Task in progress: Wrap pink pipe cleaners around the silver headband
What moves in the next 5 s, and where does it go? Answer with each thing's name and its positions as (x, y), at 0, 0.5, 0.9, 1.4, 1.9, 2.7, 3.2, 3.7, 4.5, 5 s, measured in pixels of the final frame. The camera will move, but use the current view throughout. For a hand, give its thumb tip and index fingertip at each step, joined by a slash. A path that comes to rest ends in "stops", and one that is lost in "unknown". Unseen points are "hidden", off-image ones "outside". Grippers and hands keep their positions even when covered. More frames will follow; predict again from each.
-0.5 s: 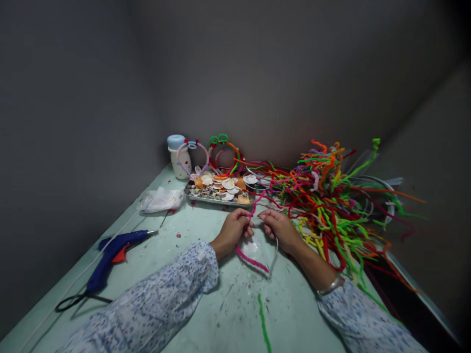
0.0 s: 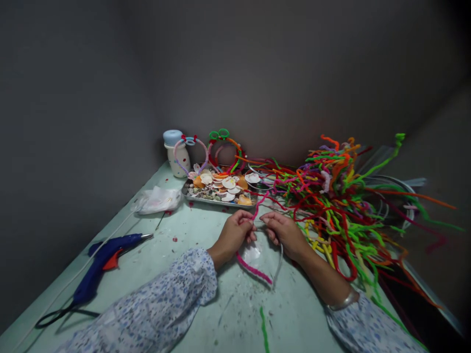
pink pipe cleaner: (255, 215) (258, 216) (257, 215) (256, 217) (255, 221) (256, 225) (258, 228) (258, 232) (256, 227) (255, 228)
left hand: (254, 223)/(253, 219) (254, 223)/(252, 220) (254, 222)/(253, 220) (252, 223)/(252, 220) (251, 218)/(255, 221) (256, 226)/(254, 228) stops

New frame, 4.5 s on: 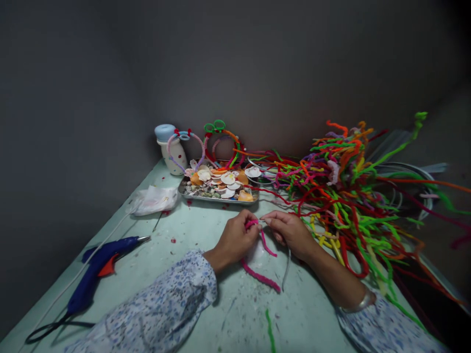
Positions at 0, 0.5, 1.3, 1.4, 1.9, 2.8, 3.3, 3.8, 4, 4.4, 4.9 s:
pink pipe cleaner: (258, 225) (258, 226) (254, 219) (254, 219) (255, 220) (253, 218) (254, 219) (255, 216) (256, 213) stops
left hand: (258, 226)/(258, 225) (256, 226)/(256, 227) (253, 218)/(252, 220) (253, 218)/(252, 217) (251, 220)/(250, 220) (251, 207)/(253, 223) (254, 209)/(258, 223) (256, 210)/(257, 222) (257, 211)/(256, 222) (254, 210)/(255, 221) (254, 215)/(254, 219)

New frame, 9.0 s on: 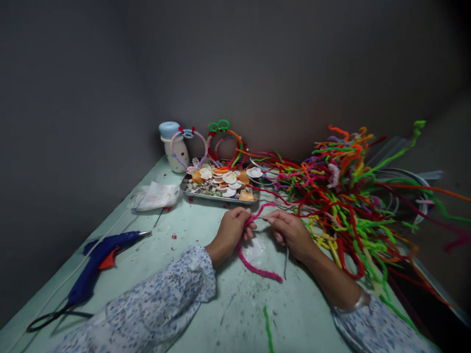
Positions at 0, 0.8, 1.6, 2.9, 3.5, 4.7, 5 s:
left hand: (253, 210)/(254, 218) (258, 216)/(254, 224) (259, 214)/(254, 221) (258, 219)/(256, 221) stops

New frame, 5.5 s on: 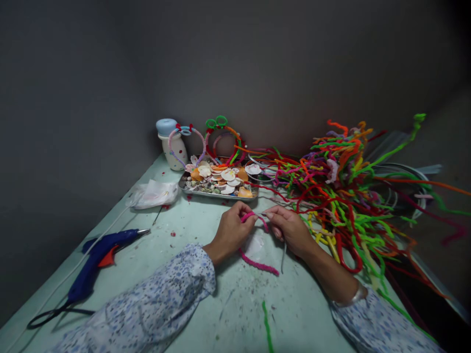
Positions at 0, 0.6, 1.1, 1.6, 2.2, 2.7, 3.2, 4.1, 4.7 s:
left hand: (255, 217)/(252, 216) (254, 216)/(251, 220) (255, 206)/(260, 219) (254, 210)/(258, 218) (255, 212)/(254, 217) (253, 214)/(254, 215) (254, 213)/(253, 215) (253, 215)/(253, 215) (256, 217)/(255, 215)

